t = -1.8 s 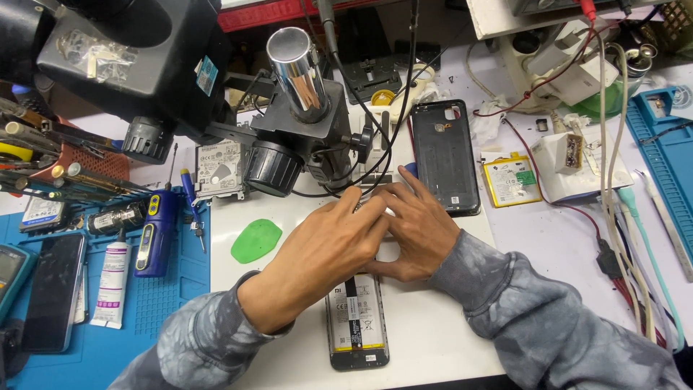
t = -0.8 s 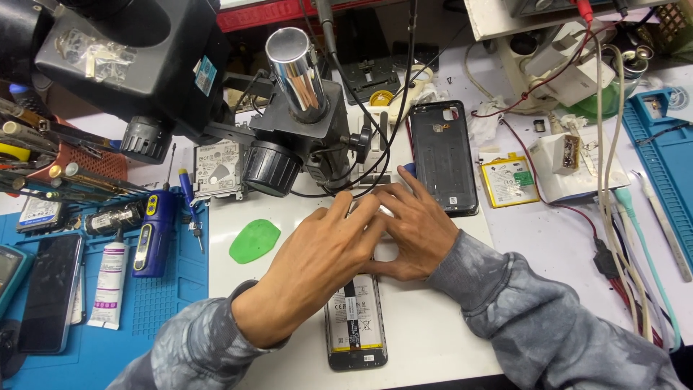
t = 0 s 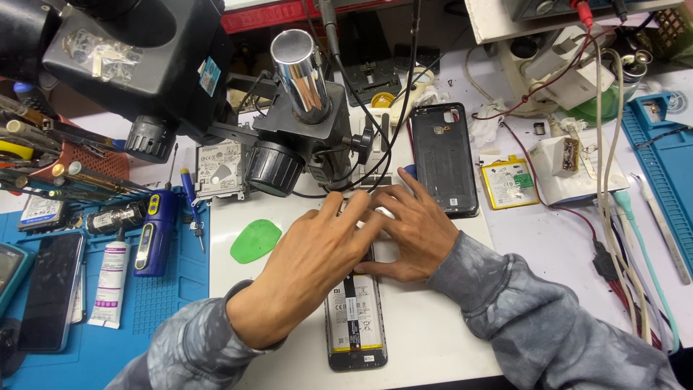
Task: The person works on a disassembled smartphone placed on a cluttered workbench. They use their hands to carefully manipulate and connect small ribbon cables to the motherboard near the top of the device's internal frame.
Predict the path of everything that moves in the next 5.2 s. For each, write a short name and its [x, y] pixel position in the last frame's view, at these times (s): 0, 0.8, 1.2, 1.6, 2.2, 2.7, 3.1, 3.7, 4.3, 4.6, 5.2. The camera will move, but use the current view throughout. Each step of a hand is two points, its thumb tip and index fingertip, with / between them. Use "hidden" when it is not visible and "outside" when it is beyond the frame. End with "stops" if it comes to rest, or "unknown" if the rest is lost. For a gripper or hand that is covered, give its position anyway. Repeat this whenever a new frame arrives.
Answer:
left hand: [337, 248]/[362, 224] [362, 240]/[359, 226] [344, 247]/[367, 227] [333, 229]/[340, 226] [306, 235]/[336, 228] [323, 232]/[340, 231] [340, 236]/[351, 230] [360, 234]/[358, 243] [355, 244]/[382, 234] [360, 235]/[368, 227] [361, 236]/[359, 239]
right hand: [353, 269]/[362, 215] [354, 267]/[363, 218] [353, 268]/[360, 214] [372, 248]/[374, 230] [366, 230]/[371, 228] [362, 228]/[365, 222] [374, 247]/[370, 227] [358, 266]/[356, 218] [362, 265]/[355, 221] [358, 268]/[359, 225] [356, 269]/[356, 226]

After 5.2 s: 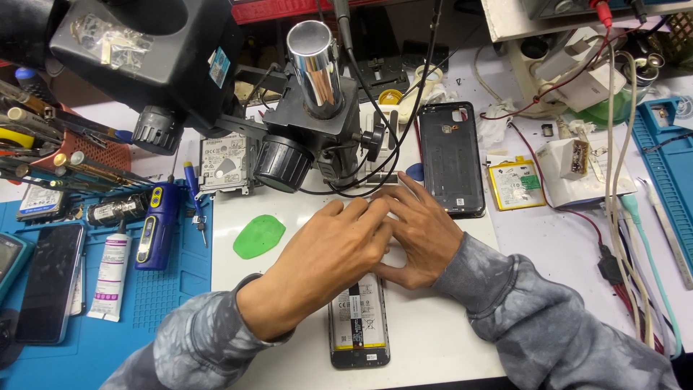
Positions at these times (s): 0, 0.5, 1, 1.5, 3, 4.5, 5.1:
left hand: [368, 235]/[366, 238] [347, 251]/[385, 234] [351, 244]/[389, 229] [340, 246]/[377, 227] [309, 242]/[337, 225] [357, 268]/[372, 264] [336, 272]/[381, 257]
right hand: [363, 267]/[363, 224] [365, 266]/[361, 225] [367, 264]/[360, 221] [362, 265]/[359, 219] [369, 233]/[374, 231] [370, 283]/[364, 234] [372, 282]/[363, 235]

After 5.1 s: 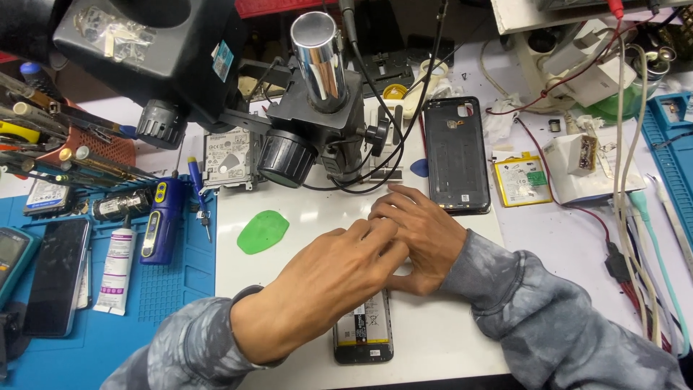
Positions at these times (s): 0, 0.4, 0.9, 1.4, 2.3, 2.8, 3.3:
left hand: [339, 268]/[385, 253] [360, 263]/[387, 251] [366, 245]/[367, 256] [362, 252]/[367, 254] [356, 259]/[372, 254] [361, 257]/[366, 263] [321, 252]/[342, 248]

